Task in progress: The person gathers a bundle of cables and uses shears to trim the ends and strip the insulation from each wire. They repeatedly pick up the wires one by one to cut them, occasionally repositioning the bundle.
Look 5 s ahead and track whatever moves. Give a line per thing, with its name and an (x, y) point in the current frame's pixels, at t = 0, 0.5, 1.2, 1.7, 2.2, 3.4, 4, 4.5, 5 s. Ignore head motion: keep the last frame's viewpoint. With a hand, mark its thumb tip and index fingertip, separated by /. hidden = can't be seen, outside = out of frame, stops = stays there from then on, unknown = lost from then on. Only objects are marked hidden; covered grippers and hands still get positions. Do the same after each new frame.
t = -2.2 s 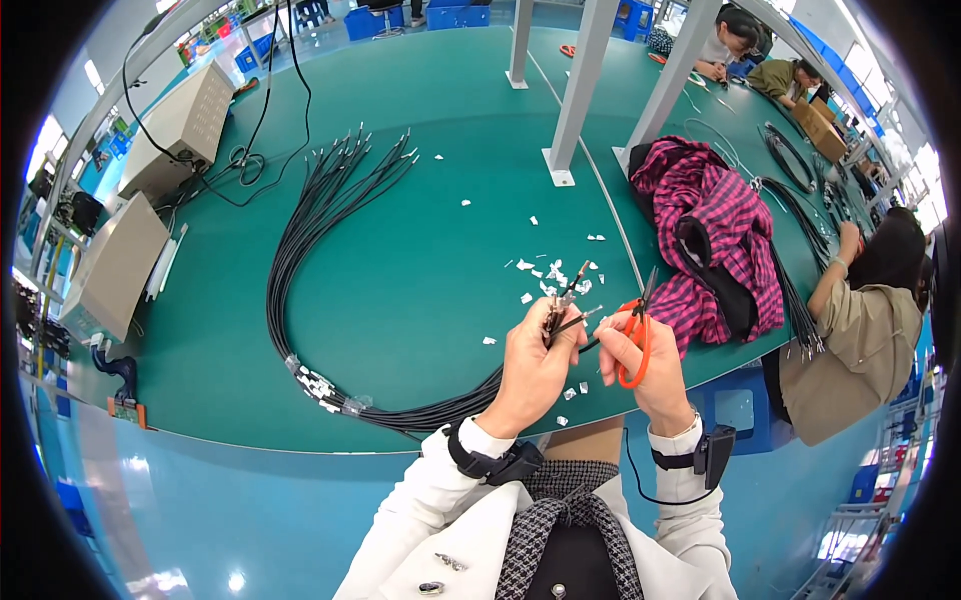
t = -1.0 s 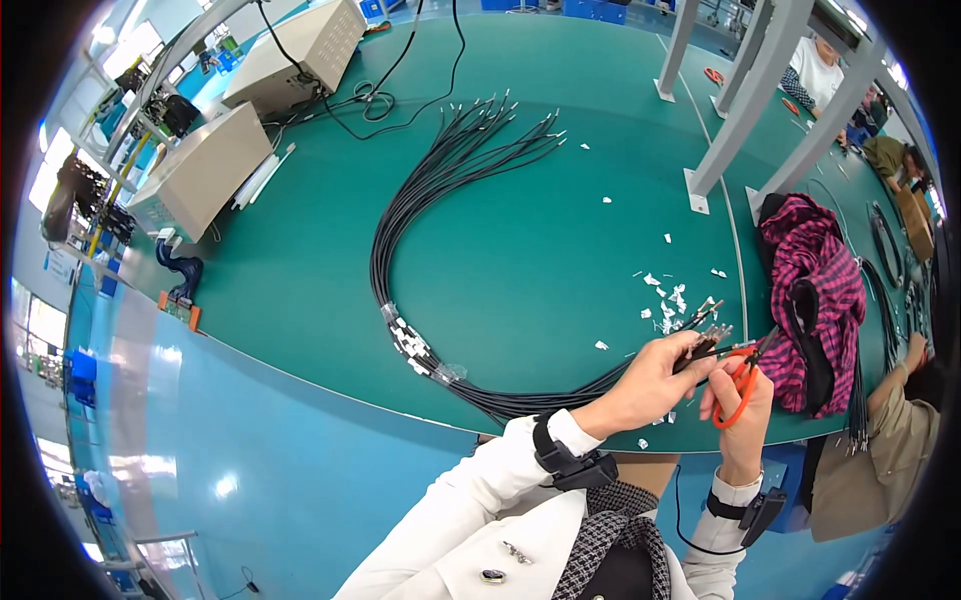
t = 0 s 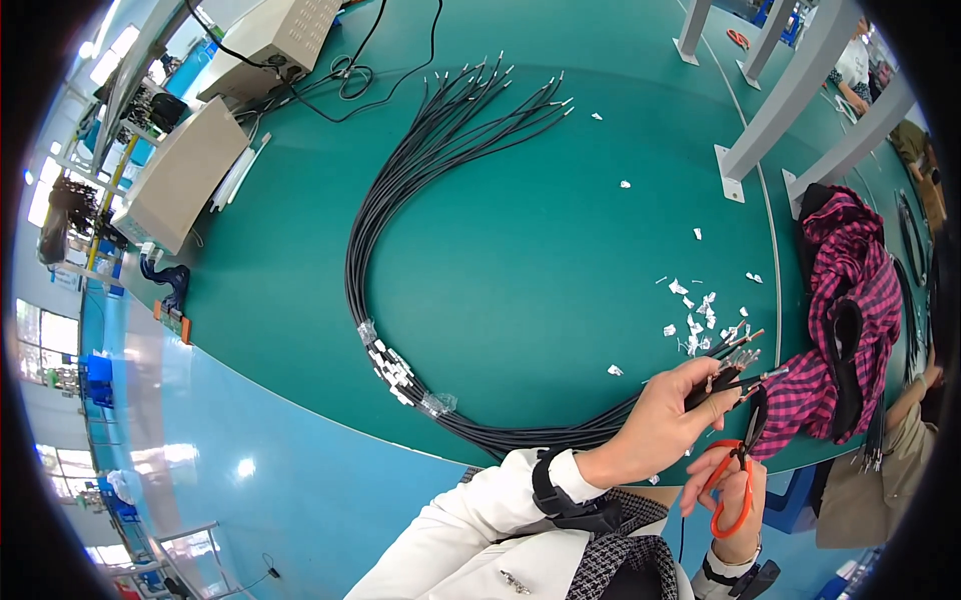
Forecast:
bundle of black cables: (389, 369) (398, 356) (401, 330) (417, 320) (397, 349) (385, 372) (383, 375) (395, 392) (383, 380)
orange-handled shears: (737, 471) (793, 391) (616, 145) (615, 162) (688, 396) (718, 447) (747, 423) (771, 400) (766, 382)
left hand: (734, 394)/(732, 391) (708, 359)/(710, 362) (673, 353)/(680, 347) (665, 336)/(671, 340) (657, 314)/(665, 323) (713, 385)/(711, 381) (705, 373)/(707, 374) (690, 373)/(697, 371) (694, 380)/(698, 367)
right hand: (749, 471)/(697, 467) (816, 391)/(757, 388) (614, 150)/(642, 150) (613, 154)/(648, 161) (670, 412)/(677, 420) (725, 422)/(683, 455) (760, 405)/(710, 437) (758, 390)/(737, 401) (759, 363)/(741, 378)

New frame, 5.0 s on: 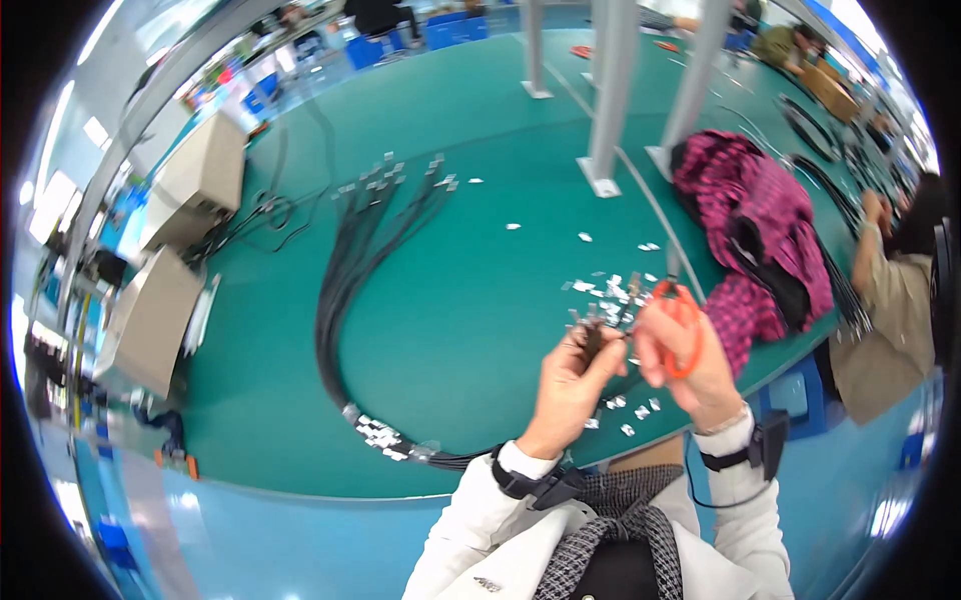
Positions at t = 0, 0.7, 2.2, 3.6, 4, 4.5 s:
bundle of black cables: (377, 433) (377, 409) (376, 432) stops
orange-handled shears: (674, 318) (535, 188) (527, 158) (695, 359) (688, 347) (692, 351)
left hand: (616, 346)/(617, 335) (569, 353)/(580, 351) (569, 351)/(577, 347) (640, 370)/(643, 371) (645, 376)/(646, 382) (645, 374)/(643, 373)
right hand: (660, 307)/(653, 326) (514, 201)/(516, 198) (509, 166)/(505, 164) (675, 361)/(663, 360) (673, 346)/(660, 345) (676, 351)/(665, 345)

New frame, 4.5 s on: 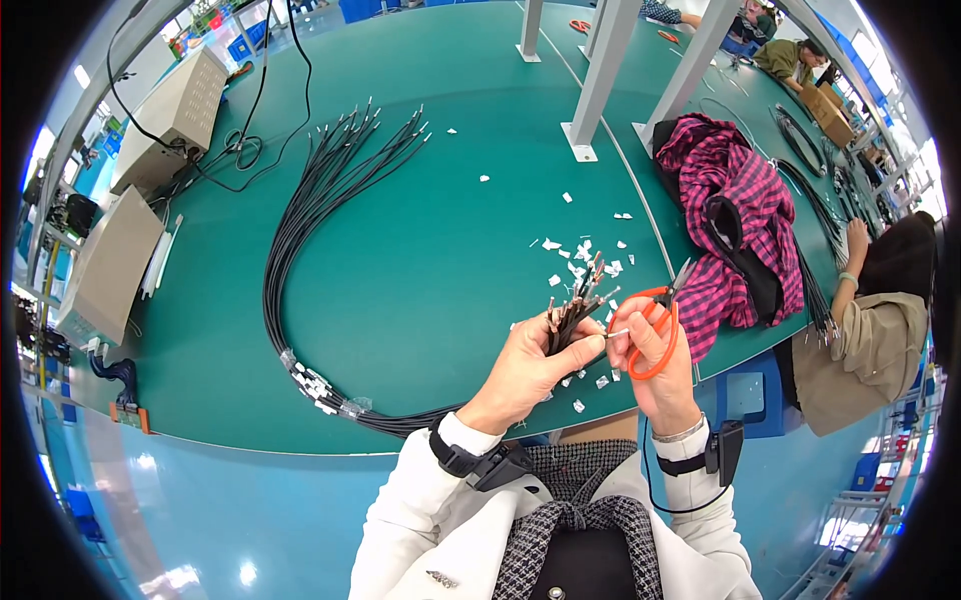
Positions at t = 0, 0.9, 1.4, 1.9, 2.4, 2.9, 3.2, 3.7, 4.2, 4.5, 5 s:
bundle of black cables: (309, 382) (309, 380) (309, 381) (310, 380) (311, 380) (309, 379) (310, 379) (330, 384) (328, 375) (312, 384) (312, 383)
orange-handled shears: (655, 321) (657, 325) (629, 391) (628, 386) (631, 383) (642, 361) (653, 340) (642, 340) (652, 342) (637, 328) (604, 378)
left hand: (600, 340)/(599, 339) (596, 333)/(595, 337) (594, 337)/(593, 335) (601, 350)/(598, 343) (600, 351)/(601, 342) (587, 340)/(587, 337) (590, 349)/(594, 335) (572, 354)/(586, 338) (586, 337)/(593, 353) (574, 327)/(582, 348) (561, 311)/(578, 313)
right hand: (637, 318)/(625, 312) (637, 320)/(624, 317) (626, 380)/(593, 386) (615, 369)/(590, 387) (607, 363)/(592, 385) (606, 359)/(597, 364) (621, 336)/(616, 331) (615, 336)/(611, 334) (625, 338)/(614, 335) (606, 334)/(599, 331) (591, 369)/(580, 392)

